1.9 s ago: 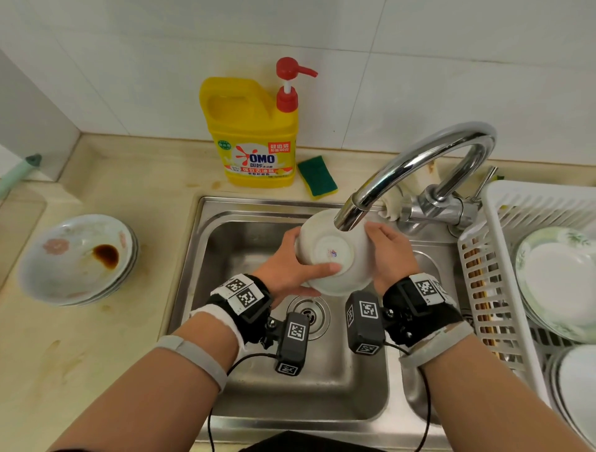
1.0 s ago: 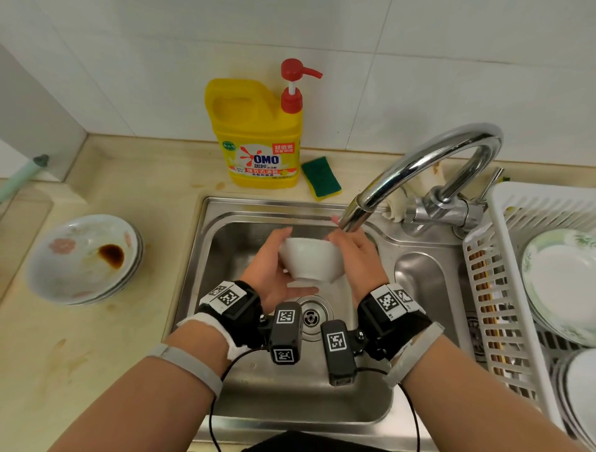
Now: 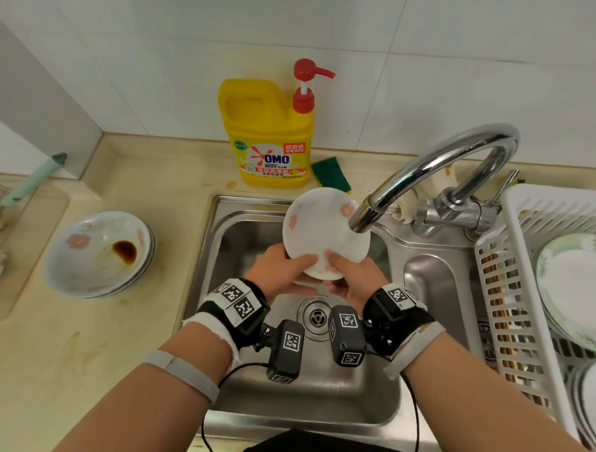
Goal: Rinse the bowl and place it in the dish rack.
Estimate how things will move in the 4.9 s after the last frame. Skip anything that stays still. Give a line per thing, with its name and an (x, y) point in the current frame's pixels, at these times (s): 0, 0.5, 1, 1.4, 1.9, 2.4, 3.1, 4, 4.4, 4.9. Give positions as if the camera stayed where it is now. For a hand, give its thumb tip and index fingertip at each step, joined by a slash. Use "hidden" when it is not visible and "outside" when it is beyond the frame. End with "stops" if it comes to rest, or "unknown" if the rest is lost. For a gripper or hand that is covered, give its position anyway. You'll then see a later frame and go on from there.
white bowl with pink flowers: (326, 233) (317, 243) (311, 235) (319, 261) (333, 247) (312, 262) (297, 258) (354, 300) (347, 301) (478, 316)
left hand: (315, 258)/(314, 255) (285, 255)/(298, 241) (300, 262)/(303, 252) (292, 273)/(297, 269) (312, 258)/(309, 241) (285, 274)/(295, 245) (248, 281)/(261, 231) (283, 324)/(306, 268) (268, 315)/(298, 266) (413, 328)/(450, 276)
right hand: (327, 253)/(325, 257) (324, 234)/(330, 251) (317, 244)/(322, 264) (328, 237)/(342, 260) (363, 247)/(363, 241) (348, 266)/(340, 272) (337, 263)/(330, 276) (414, 322)/(400, 322) (407, 325)/(390, 327) (544, 342)/(518, 313)

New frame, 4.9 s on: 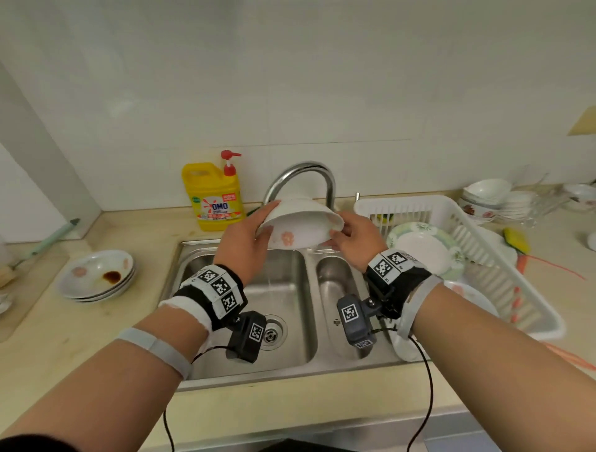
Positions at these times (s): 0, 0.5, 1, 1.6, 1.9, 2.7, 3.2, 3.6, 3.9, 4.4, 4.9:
white bowl with pink flowers: (301, 225) (439, 270) (446, 304) (449, 310) stops
white bowl with pink flowers: (95, 274) (95, 274) (95, 274) (95, 274) (95, 274) (95, 274) (95, 274) (96, 271) (91, 266) (121, 241) (204, 237)
left hand: (268, 228)/(276, 201) (421, 266)/(397, 257) (397, 288)/(380, 255) (401, 289)/(379, 256) (399, 291)/(378, 256) (144, 301)/(153, 297) (74, 280)/(60, 283) (67, 285)/(56, 278) (59, 279)/(51, 266) (83, 249)/(74, 233) (182, 246)/(184, 246)
right hand: (331, 231)/(323, 225) (487, 266)/(483, 272) (485, 303)/(488, 312) (489, 278)/(490, 307) (494, 267)/(495, 295) (240, 276)/(242, 284) (143, 265)/(144, 260) (123, 268)/(126, 270) (120, 265)/(131, 258) (143, 234)/(151, 230) (222, 219)/(224, 217)

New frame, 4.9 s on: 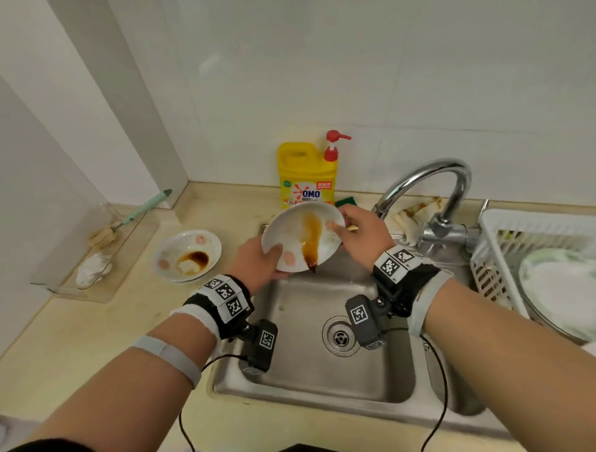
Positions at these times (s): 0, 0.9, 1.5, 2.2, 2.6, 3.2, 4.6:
white bowl with pink flowers: (303, 237) (328, 259) (336, 256) (337, 250) (338, 243) (342, 246) (340, 251)
left hand: (279, 245)/(280, 244) (309, 267)/(313, 271) (315, 257)/(318, 260) (315, 250)/(316, 261) (336, 257)/(332, 260) (335, 266)/(329, 250) (320, 258)/(317, 245)
right hand: (328, 221)/(328, 216) (397, 274)/(390, 275) (358, 243)/(357, 262) (363, 243)/(357, 252) (355, 254)/(353, 246) (354, 256)/(354, 261) (359, 239)/(358, 260)

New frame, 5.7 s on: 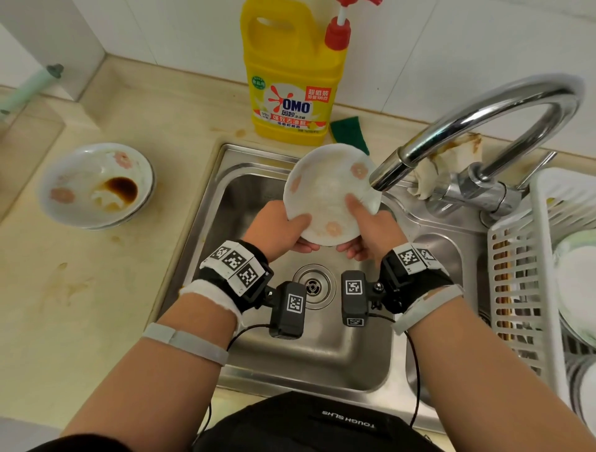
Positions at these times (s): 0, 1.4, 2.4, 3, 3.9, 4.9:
left hand: (304, 219)/(311, 221) (319, 219)/(317, 229) (300, 226)/(302, 229) (295, 222)/(295, 221) (307, 228)/(308, 228) (307, 222)/(308, 224)
right hand: (349, 190)/(341, 232) (318, 218)/(324, 234) (331, 219)/(338, 226) (347, 185)/(350, 221) (344, 180)/(352, 209) (329, 205)/(337, 227)

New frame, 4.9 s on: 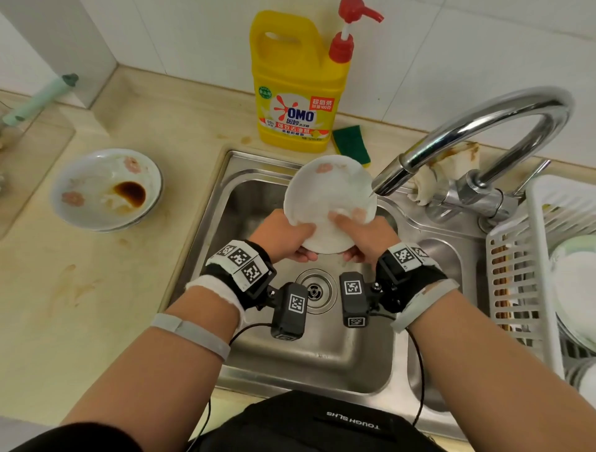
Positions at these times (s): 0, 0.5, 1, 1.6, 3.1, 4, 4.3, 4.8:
white bowl with pink flowers: (330, 203) (334, 216) (335, 207) (335, 213) (323, 210) (341, 225) (337, 226) (341, 222)
left hand: (311, 227)/(312, 229) (308, 230)/(304, 228) (319, 230)/(321, 236) (313, 232)/(310, 233) (284, 217)/(286, 210) (301, 217)/(306, 217) (312, 220)/(308, 209) (322, 222)/(314, 208)
right hand: (332, 210)/(339, 231) (349, 195)/(352, 227) (333, 222)/(338, 237) (351, 202)/(353, 232) (379, 205)/(352, 210) (375, 234)/(368, 214) (359, 220)/(361, 207) (337, 222)/(370, 201)

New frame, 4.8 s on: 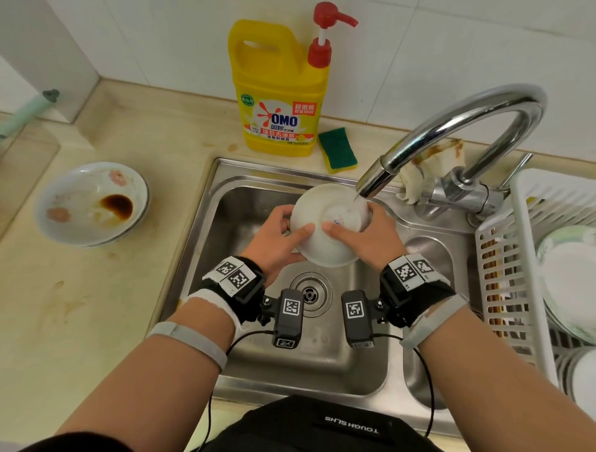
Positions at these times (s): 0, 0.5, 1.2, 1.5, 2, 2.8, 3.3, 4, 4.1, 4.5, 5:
white bowl with pink flowers: (330, 225) (331, 228) (332, 228) (329, 224) (338, 227) (332, 238) (330, 225) (324, 219) (323, 218) (319, 216) (321, 210)
left hand: (311, 226)/(303, 212) (312, 222)/(301, 211) (313, 228)/(302, 213) (309, 225)/(299, 209) (317, 230)/(307, 217) (319, 214)/(318, 224) (318, 207)/(323, 209) (312, 199)/(311, 207) (311, 200)/(306, 206) (305, 205)/(298, 216) (303, 200)/(298, 201)
right hand: (324, 225)/(358, 202) (348, 212)/(350, 208) (348, 201)/(361, 204) (327, 230)/(357, 202) (351, 206)/(368, 200) (361, 194)/(355, 210) (358, 185)/(349, 212) (371, 187)/(356, 203) (370, 188)/(358, 203) (357, 191)/(353, 209) (362, 191)/(353, 208)

